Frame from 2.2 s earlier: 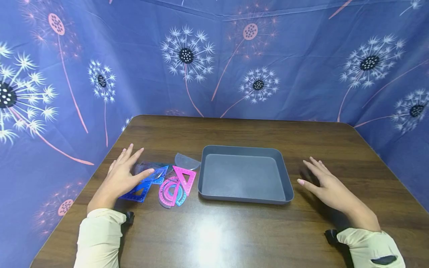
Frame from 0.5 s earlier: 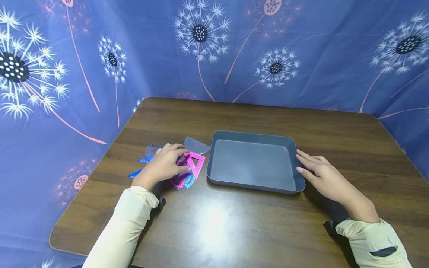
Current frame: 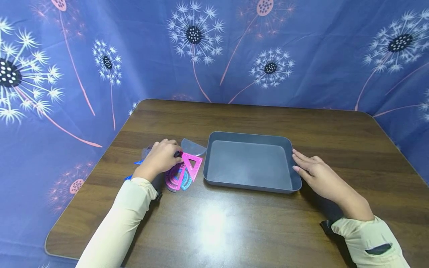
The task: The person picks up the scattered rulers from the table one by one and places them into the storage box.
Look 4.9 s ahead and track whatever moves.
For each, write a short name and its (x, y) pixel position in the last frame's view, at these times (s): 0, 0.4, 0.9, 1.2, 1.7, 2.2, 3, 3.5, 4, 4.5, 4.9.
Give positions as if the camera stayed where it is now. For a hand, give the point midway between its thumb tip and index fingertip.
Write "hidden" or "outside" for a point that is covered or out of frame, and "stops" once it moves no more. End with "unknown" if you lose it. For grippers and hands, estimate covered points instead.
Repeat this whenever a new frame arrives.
pink triangle set square: (192, 163) (195, 166) (195, 167) (194, 166) (190, 164) (186, 162) (215, 150) (225, 162) (231, 167) (229, 170) (230, 173)
left hand: (186, 157) (188, 159) (190, 163) (187, 161) (178, 157) (174, 155) (199, 148) (213, 161) (216, 171) (219, 176) (219, 178)

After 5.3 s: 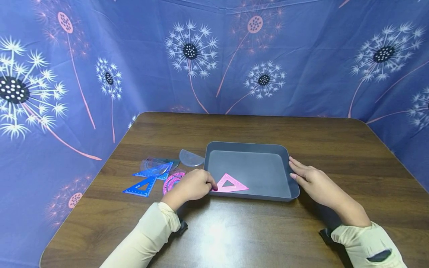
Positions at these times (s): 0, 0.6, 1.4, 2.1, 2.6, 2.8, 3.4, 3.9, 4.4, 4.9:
left hand: (217, 189) (216, 184) (168, 161) (162, 170) (161, 171) (163, 171) (164, 171) (164, 170) (164, 170) (167, 163)

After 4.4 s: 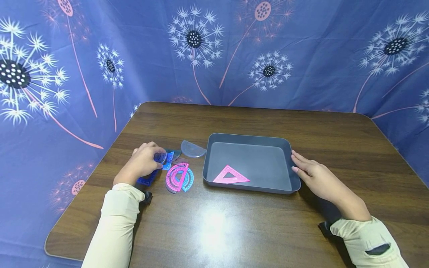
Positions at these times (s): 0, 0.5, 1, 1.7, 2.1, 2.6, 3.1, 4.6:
clear bluish protractor: (159, 157) (161, 152) (181, 155) (232, 163) (238, 168) (237, 168) (236, 168) (227, 166)
left hand: (166, 160) (169, 153) (192, 153) (238, 165) (242, 171) (242, 172) (242, 172) (173, 153)

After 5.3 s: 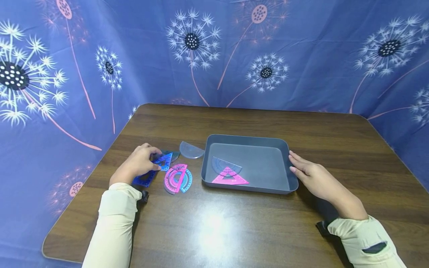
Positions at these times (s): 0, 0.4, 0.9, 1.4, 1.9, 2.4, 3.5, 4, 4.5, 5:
translucent pink straight ruler: (164, 159) (164, 159) (167, 158) (167, 159) (168, 159) (170, 159) (172, 157) (174, 156) (175, 156) (180, 149)
left hand: (163, 162) (165, 160) (165, 161) (165, 158) (166, 158) (166, 158) (166, 160) (166, 159) (166, 158) (170, 152)

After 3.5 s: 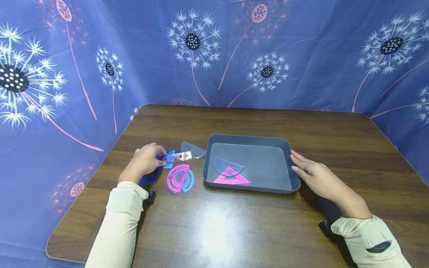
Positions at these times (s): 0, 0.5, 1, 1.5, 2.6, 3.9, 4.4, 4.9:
translucent pink straight ruler: (174, 158) (176, 156) (176, 156) (180, 150) (217, 151) (237, 176) stops
left hand: (168, 160) (168, 160) (168, 158) (172, 152) (207, 154) (234, 171) stops

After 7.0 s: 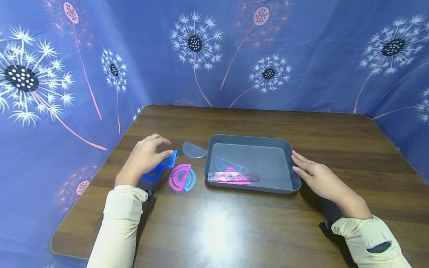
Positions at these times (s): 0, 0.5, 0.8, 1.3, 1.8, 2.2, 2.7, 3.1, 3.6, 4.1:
dark blue triangle set square: (153, 176) (153, 175) (154, 174) (155, 172) (154, 172) (154, 172) (154, 172) (153, 173) (152, 172) (151, 167)
left hand: (174, 150) (163, 165) (164, 173) (162, 175) (163, 174) (163, 173) (163, 172) (163, 169) (161, 166) (159, 160)

